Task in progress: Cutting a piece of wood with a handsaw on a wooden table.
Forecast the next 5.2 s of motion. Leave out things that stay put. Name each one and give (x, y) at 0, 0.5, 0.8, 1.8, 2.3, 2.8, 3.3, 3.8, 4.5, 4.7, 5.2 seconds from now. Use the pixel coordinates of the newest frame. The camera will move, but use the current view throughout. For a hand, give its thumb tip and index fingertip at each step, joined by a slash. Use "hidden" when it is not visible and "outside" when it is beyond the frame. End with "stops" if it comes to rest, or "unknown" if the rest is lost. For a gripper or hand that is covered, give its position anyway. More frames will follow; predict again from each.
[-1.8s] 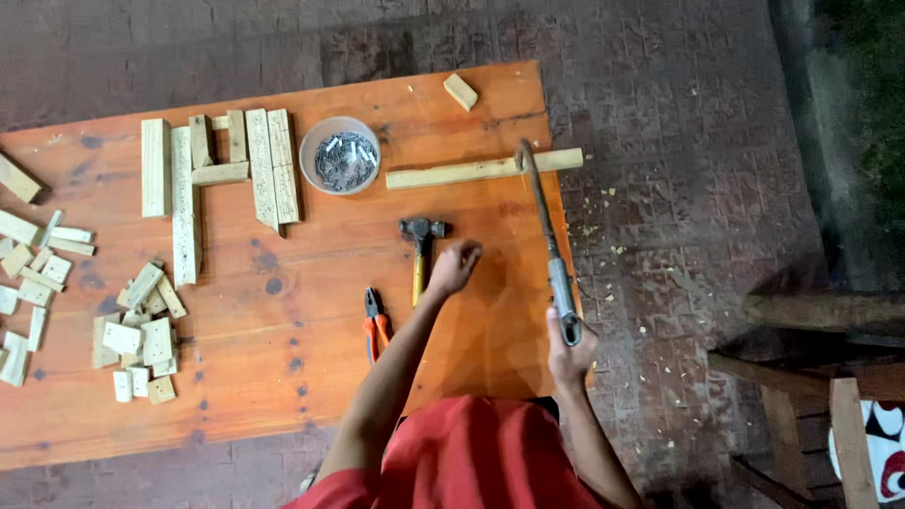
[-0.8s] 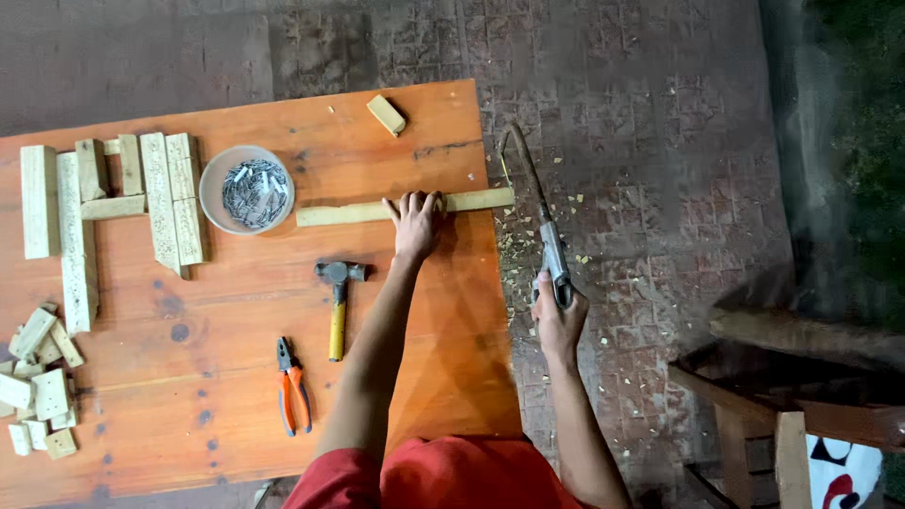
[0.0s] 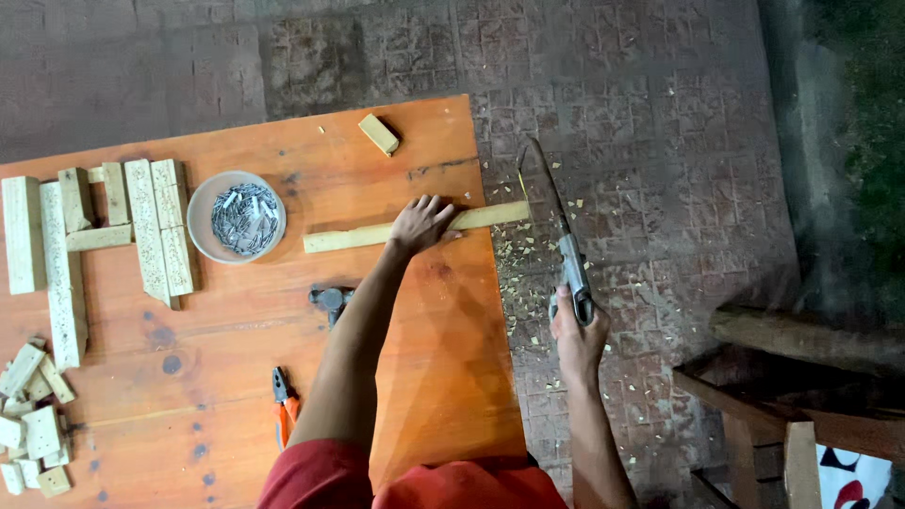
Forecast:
hacksaw with grey handle: (561, 230) (562, 228) (561, 234) (553, 207) (545, 181) (543, 184) (535, 176) (549, 203) (544, 200) (537, 173) (541, 196)
right hand: (561, 288)/(555, 323) (561, 285)/(556, 320) (562, 290)/(556, 329) (553, 252)/(549, 293) (545, 217)/(542, 241) (536, 227)/(533, 244) (531, 210)/(532, 232) (544, 253)/(545, 276) (541, 240)/(543, 265) (533, 213)/(536, 231) (533, 246)/(532, 264)

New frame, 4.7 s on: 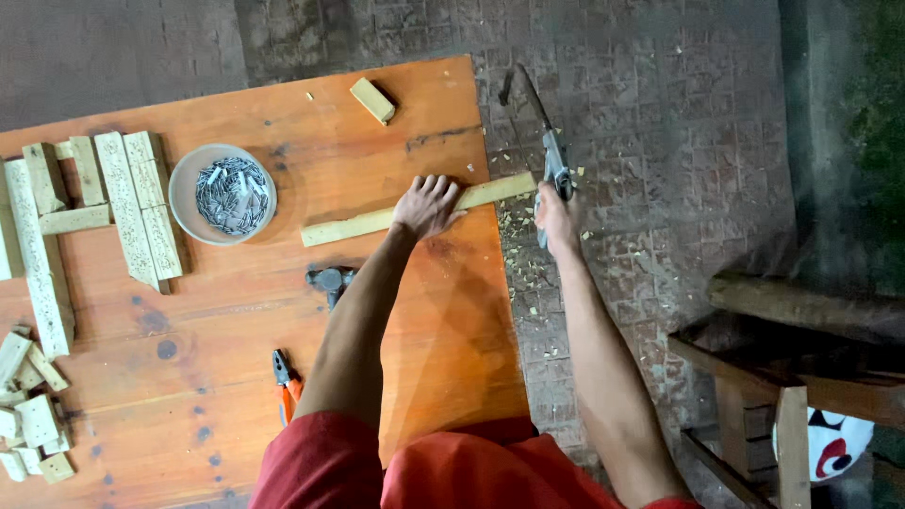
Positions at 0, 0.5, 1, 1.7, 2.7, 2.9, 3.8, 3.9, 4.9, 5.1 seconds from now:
hacksaw with grey handle: (546, 141) (549, 167) (580, 234) (583, 245) (579, 228) (554, 170) (559, 187) (552, 170) (549, 167) (540, 143)
right hand: (541, 186)/(543, 206) (540, 221)/(539, 240) (574, 299)/(574, 338) (575, 315)/(580, 354) (575, 283)/(578, 322) (547, 216)/(547, 239) (552, 238)/(551, 259) (541, 218)/(542, 236) (542, 215)/(544, 225) (538, 173)/(536, 190)

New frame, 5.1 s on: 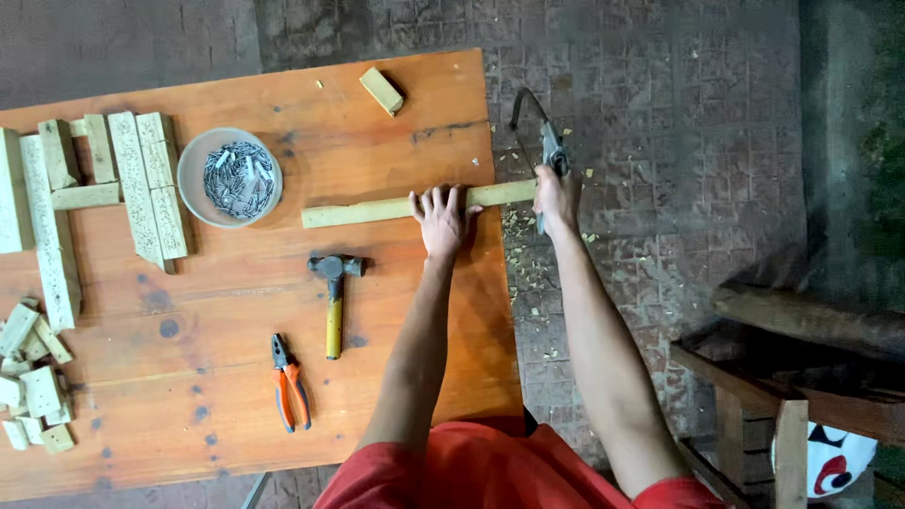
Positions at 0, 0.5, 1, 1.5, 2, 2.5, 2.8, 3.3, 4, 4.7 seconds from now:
hacksaw with grey handle: (544, 139) (577, 217) (541, 136) (570, 199) (553, 159) (575, 229) (551, 157) (568, 228) (562, 189) (552, 158)
right hand: (541, 169)/(538, 186) (573, 276)/(579, 317) (537, 169)/(536, 187) (562, 248)/(563, 270) (546, 201)/(544, 230) (579, 284)/(574, 319) (540, 193)/(539, 214) (561, 291)/(563, 327) (554, 250)/(556, 262) (543, 208)/(542, 236)

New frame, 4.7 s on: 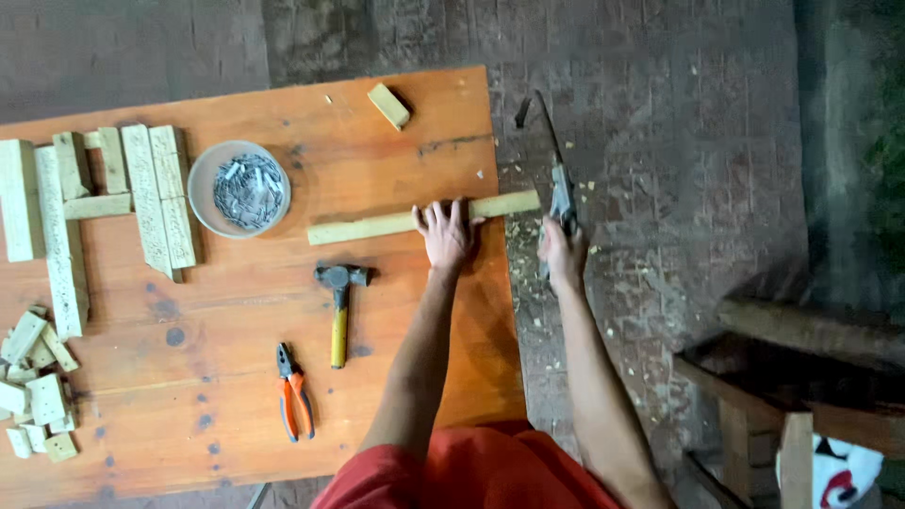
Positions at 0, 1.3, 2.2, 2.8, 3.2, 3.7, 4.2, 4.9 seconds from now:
hacksaw with grey handle: (556, 170) (541, 158) (564, 181) (561, 180) (541, 176) (528, 157) (550, 211) (542, 156)
left hand: (480, 221)/(460, 200) (474, 228)/(461, 200) (476, 230)/(462, 208) (481, 225)/(465, 205) (466, 232)/(469, 208) stops
right hand: (547, 218)/(546, 246) (534, 204)/(535, 224) (562, 200)/(590, 230) (557, 168)/(583, 177) (541, 175)/(548, 188) (521, 180)/(530, 197) (548, 265)/(553, 290) (539, 200)/(536, 215)

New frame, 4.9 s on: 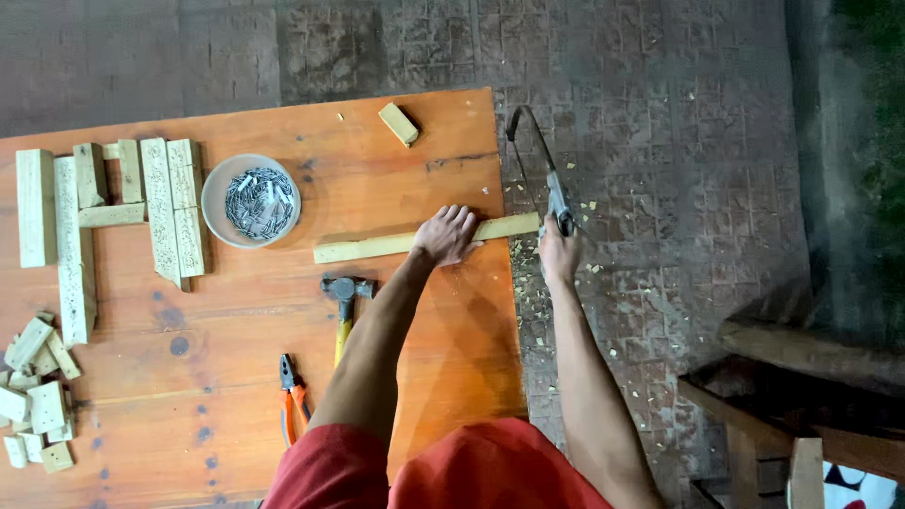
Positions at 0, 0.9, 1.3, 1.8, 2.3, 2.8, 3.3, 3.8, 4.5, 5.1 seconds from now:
hacksaw with grey handle: (547, 173) (549, 184) (562, 223) (563, 260) (561, 208) (540, 171) (574, 236) (547, 182) (544, 184) (574, 266)
right hand: (544, 215)/(541, 230) (544, 232)/(538, 247) (544, 263)/(545, 282) (550, 314)/(546, 345) (558, 260)/(557, 280) (536, 196)/(536, 219) (578, 284)/(571, 310) (539, 211)/(541, 223) (544, 199)/(543, 215) (572, 316)/(571, 351)

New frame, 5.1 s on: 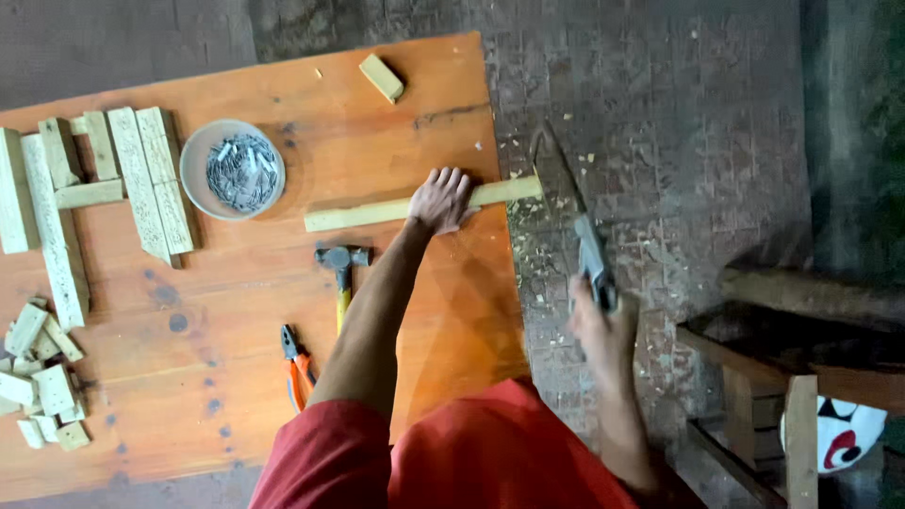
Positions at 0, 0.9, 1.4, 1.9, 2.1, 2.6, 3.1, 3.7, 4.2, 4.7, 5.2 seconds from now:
hacksaw with grey handle: (577, 218) (569, 222) (540, 139) (581, 201) (582, 219) (551, 150) (568, 205) (534, 140) (550, 148) (540, 140) (535, 143)
right hand: (576, 270)/(576, 305) (559, 280)/(558, 321) (525, 181)/(526, 196) (579, 253)/(588, 294) (577, 279)/(582, 317) (544, 196)/(546, 216) (564, 257)/(567, 281) (533, 149)/(539, 166) (549, 161)/(560, 187) (537, 141)/(549, 160) (530, 148)/(543, 168)

